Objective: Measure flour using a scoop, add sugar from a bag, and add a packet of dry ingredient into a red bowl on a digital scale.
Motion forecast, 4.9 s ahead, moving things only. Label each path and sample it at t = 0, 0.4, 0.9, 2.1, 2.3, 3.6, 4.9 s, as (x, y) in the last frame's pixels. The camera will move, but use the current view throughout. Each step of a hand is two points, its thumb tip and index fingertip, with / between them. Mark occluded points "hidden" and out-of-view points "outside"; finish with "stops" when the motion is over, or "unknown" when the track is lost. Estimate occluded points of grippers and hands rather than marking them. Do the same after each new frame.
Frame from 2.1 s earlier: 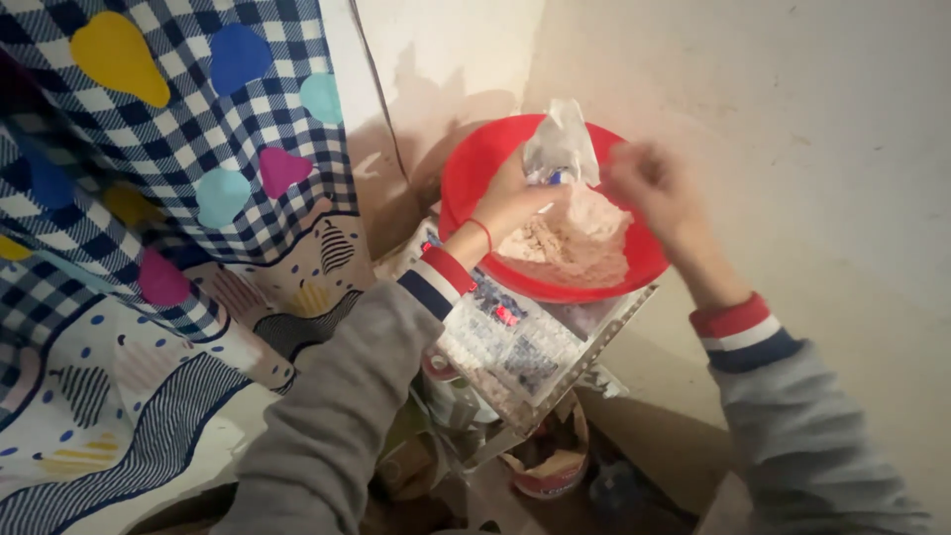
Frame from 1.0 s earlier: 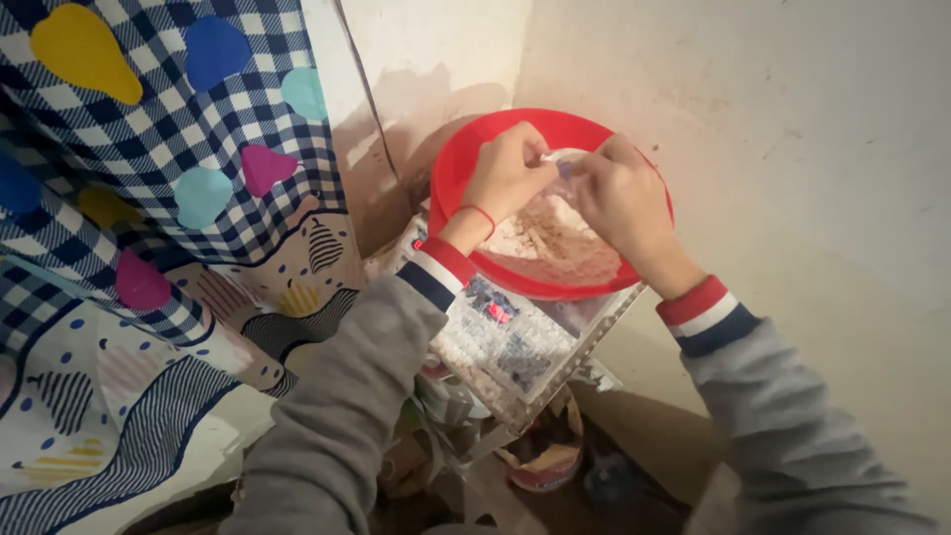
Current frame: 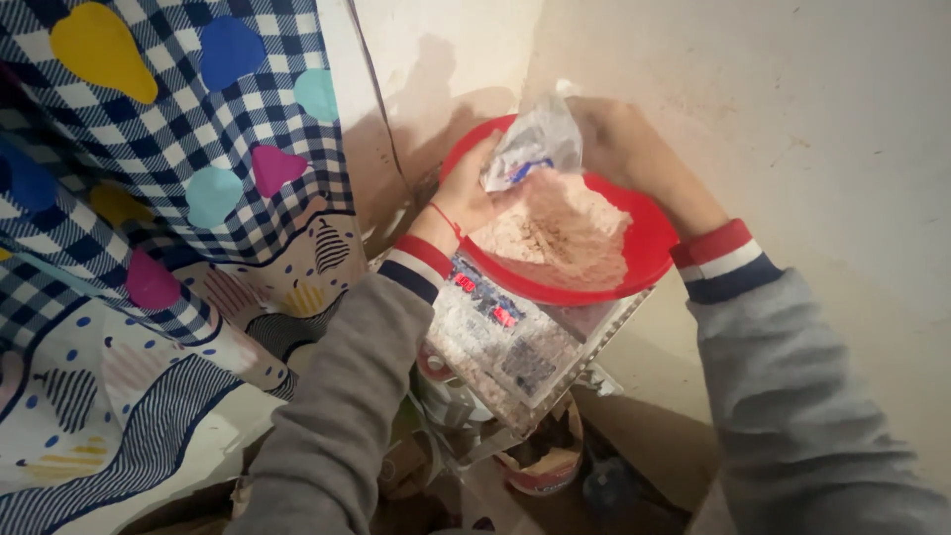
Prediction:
small white and blue plastic packet: (535, 149) (516, 116) (524, 121) (546, 140) (544, 140) (538, 135) (541, 143)
left hand: (493, 133)/(523, 145) (473, 128)/(496, 119) (480, 131)/(506, 129) (496, 150)/(519, 142) (495, 153)/(515, 144) (497, 149)/(498, 154) (502, 157)/(500, 156)
right hand: (565, 135)/(551, 111) (563, 203)/(552, 195) (554, 251)/(528, 234) (619, 134)/(612, 127) (609, 97)/(606, 85) (566, 105)/(574, 91) (568, 118)/(561, 113)

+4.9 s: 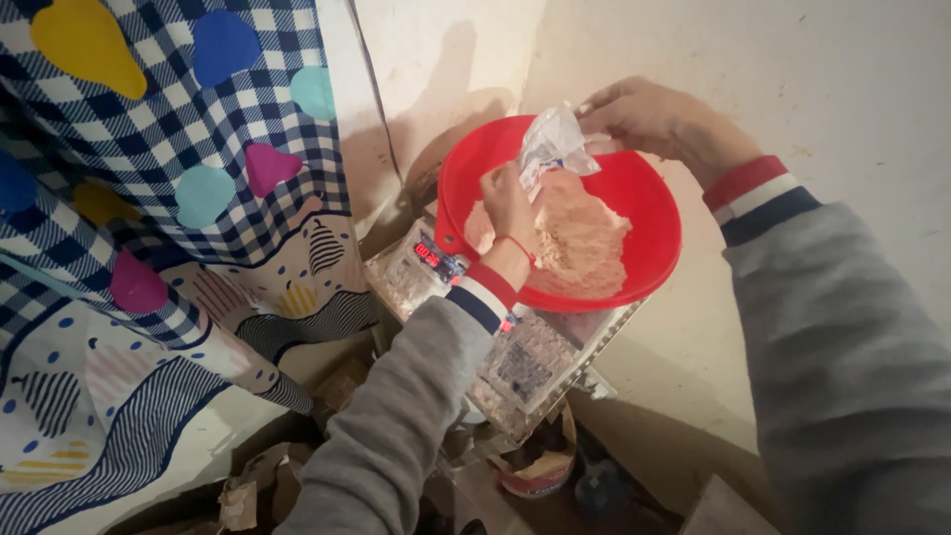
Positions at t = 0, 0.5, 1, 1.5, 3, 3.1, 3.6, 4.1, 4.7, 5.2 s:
small white and blue plastic packet: (551, 147) (549, 150) (543, 127) (533, 142) (537, 136) (539, 135) (542, 135) (553, 141) (554, 147) (556, 154)
left hand: (510, 161)/(508, 160) (511, 161)/(516, 161) (506, 148)/(524, 142) (534, 184)/(520, 141) (532, 192)/(525, 158) (532, 192)/(525, 158) (536, 192)/(529, 165) (542, 196)/(533, 169) (538, 198)/(529, 163) (541, 206)/(530, 167)
right hand: (580, 123)/(573, 118) (569, 116)/(573, 110) (576, 111)/(593, 94) (552, 118)/(558, 108) (547, 270)/(539, 264) (542, 256)/(534, 252) (518, 247)/(517, 240) (515, 251)/(514, 247) (530, 232)/(530, 227) (616, 100)/(622, 89)

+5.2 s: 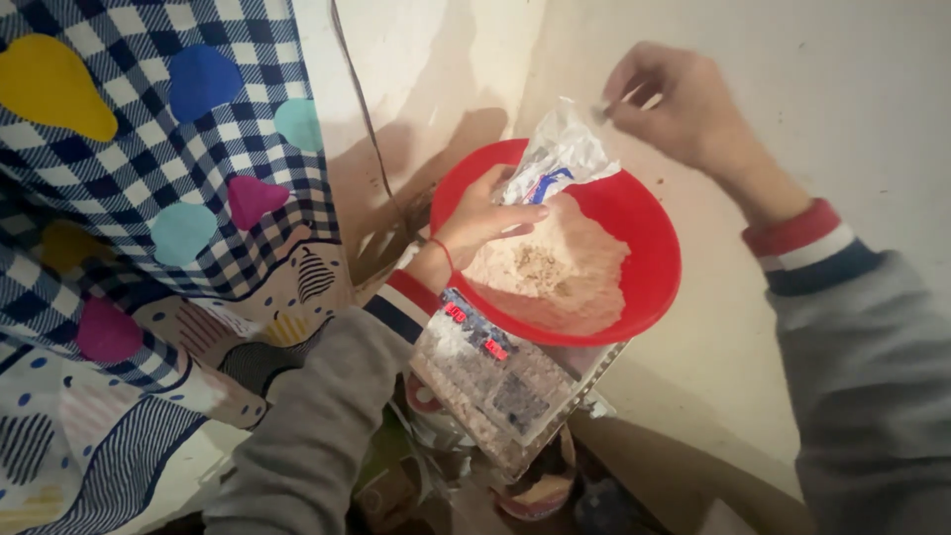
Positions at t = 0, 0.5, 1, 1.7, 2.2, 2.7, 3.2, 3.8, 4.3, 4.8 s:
small white and blue plastic packet: (557, 160) (552, 158) (524, 137) (526, 139) (528, 141) (538, 155) (559, 168) (565, 167) (535, 145) (526, 145)
left hand: (543, 212)/(532, 173) (545, 202)/(533, 164) (522, 190)/(514, 153) (520, 190)/(516, 160) (522, 192)/(516, 159) (528, 200)/(517, 168) (549, 212)/(537, 179) (551, 206)/(543, 174) (526, 190)/(520, 163) (516, 191)/(508, 165)
right hand: (616, 107)/(621, 95) (587, 116)/(584, 97) (583, 194)/(581, 190) (557, 276)/(529, 254) (553, 282)/(536, 271) (578, 236)/(575, 227) (605, 117)/(608, 97) (598, 122)/(601, 103) (591, 162)/(593, 156) (522, 249)/(512, 247)

